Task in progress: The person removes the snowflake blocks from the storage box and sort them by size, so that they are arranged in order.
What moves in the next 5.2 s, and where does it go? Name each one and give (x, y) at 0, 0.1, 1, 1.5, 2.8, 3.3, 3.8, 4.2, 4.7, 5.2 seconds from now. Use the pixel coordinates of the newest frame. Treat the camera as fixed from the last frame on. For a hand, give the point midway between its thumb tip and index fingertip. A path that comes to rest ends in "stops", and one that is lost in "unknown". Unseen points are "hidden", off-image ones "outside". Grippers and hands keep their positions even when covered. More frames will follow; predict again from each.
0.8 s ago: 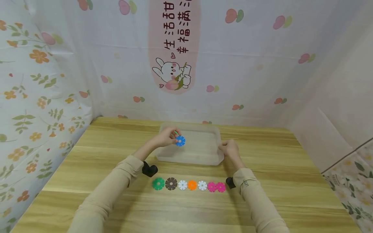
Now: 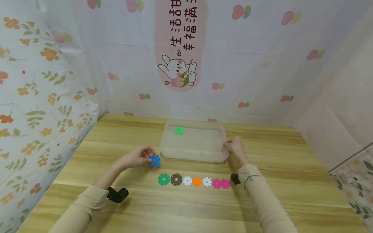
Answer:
blue snowflake block: (154, 161) (151, 165) (153, 179) stops
light green snowflake block: (179, 131) (179, 131) (179, 131) (179, 131) (179, 133) (191, 133) (191, 134) (191, 134) (189, 134) (176, 133)
left hand: (154, 159) (151, 163) (153, 171) (169, 139) (179, 134) (187, 132) (190, 136) (188, 134) (187, 132) (174, 132)

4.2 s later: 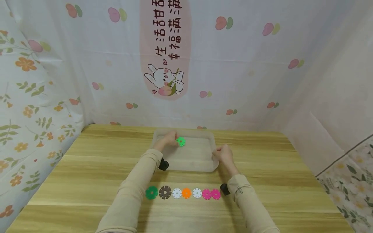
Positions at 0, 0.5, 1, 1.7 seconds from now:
light green snowflake block: (181, 142) (179, 141) (164, 142) (130, 173)
left hand: (179, 141) (177, 140) (162, 141) (129, 170)

